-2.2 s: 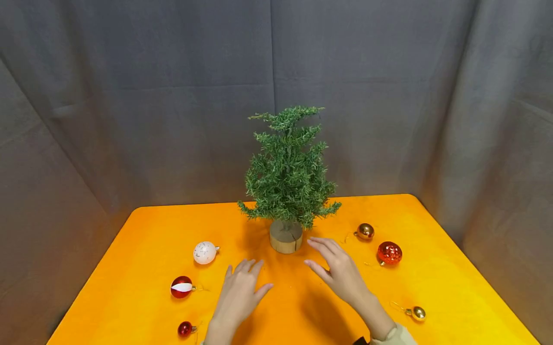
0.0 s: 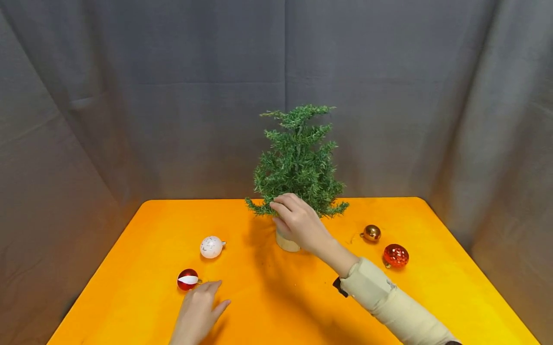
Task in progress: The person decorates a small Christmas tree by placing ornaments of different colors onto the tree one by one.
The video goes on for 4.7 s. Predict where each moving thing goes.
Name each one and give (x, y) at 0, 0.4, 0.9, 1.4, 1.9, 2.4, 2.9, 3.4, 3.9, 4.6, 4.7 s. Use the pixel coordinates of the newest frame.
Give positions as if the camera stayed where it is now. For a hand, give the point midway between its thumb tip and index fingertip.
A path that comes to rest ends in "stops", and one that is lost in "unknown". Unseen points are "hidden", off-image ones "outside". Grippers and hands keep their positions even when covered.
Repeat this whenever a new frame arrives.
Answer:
left hand: (231, 285) (217, 286) (203, 299) (197, 307) (198, 309) (199, 312) (199, 314) (201, 312) (201, 311) (202, 305) (203, 305)

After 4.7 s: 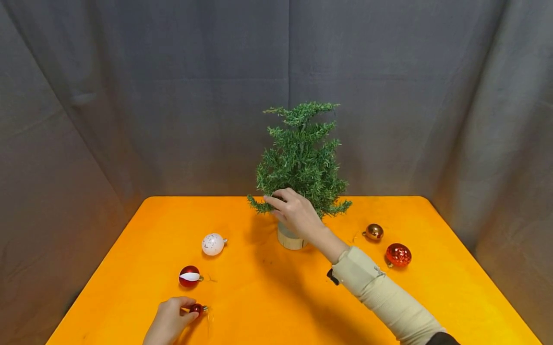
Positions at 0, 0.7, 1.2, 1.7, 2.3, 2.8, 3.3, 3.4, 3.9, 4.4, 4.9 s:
small dark red ball ornament: (197, 310) (206, 300) (212, 285) (222, 272) (231, 257) (238, 245) (241, 234) (242, 233) (245, 225) (249, 217) (250, 213)
left hand: (205, 301) (212, 291) (219, 277) (229, 265) (236, 250) (242, 240) (245, 230) (246, 229) (248, 221) (250, 214) (250, 210)

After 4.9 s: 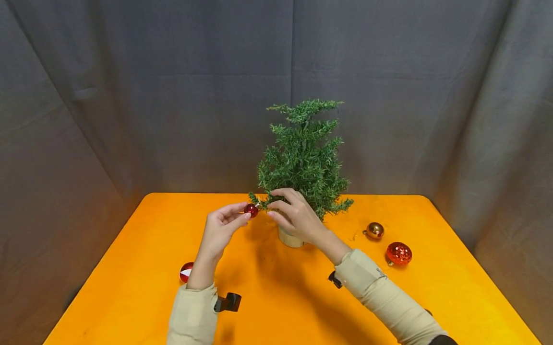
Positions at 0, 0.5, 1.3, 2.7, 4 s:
small dark red ball ornament: (251, 211) (250, 210) (250, 213) (255, 218) (264, 226)
left hand: (251, 208) (251, 208) (251, 211) (257, 213) (268, 205)

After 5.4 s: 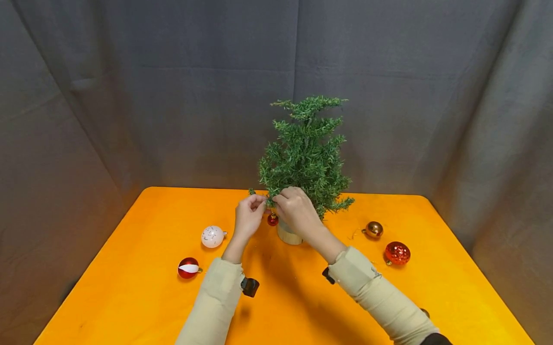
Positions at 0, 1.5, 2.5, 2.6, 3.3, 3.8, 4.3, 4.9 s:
left hand: (269, 200) (261, 206) (236, 215) (232, 217) (203, 227) (190, 236) (190, 245) (195, 252)
right hand: (277, 199) (276, 184) (280, 173) stops

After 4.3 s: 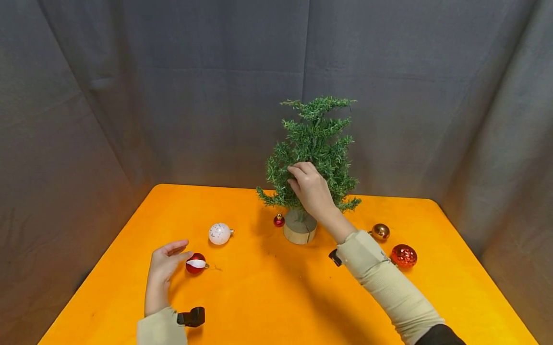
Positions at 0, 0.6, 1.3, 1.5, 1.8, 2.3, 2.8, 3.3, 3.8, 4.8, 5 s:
red and white striped ball ornament: (196, 264) (196, 264) (195, 262) (195, 262) (194, 261) (198, 254) (199, 242) (204, 228) (213, 216) (228, 195) (230, 193)
left hand: (197, 241) (202, 248) (201, 252) (200, 252) (199, 251) (203, 245) (203, 234) (207, 220) (217, 208) (233, 189) (233, 187)

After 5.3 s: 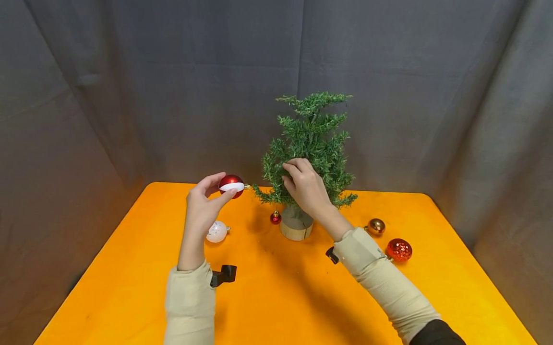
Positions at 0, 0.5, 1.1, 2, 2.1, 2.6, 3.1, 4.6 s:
red and white striped ball ornament: (232, 187) (241, 179) (250, 175) (255, 178) (255, 178) (252, 184) (258, 188) (264, 190)
left hand: (235, 181) (243, 174) (252, 171) (255, 173) (255, 173) (253, 178) (258, 183) (273, 172)
right hand: (284, 171) (283, 174) (280, 178) (276, 181) (277, 180) (280, 175) (279, 175) (280, 169)

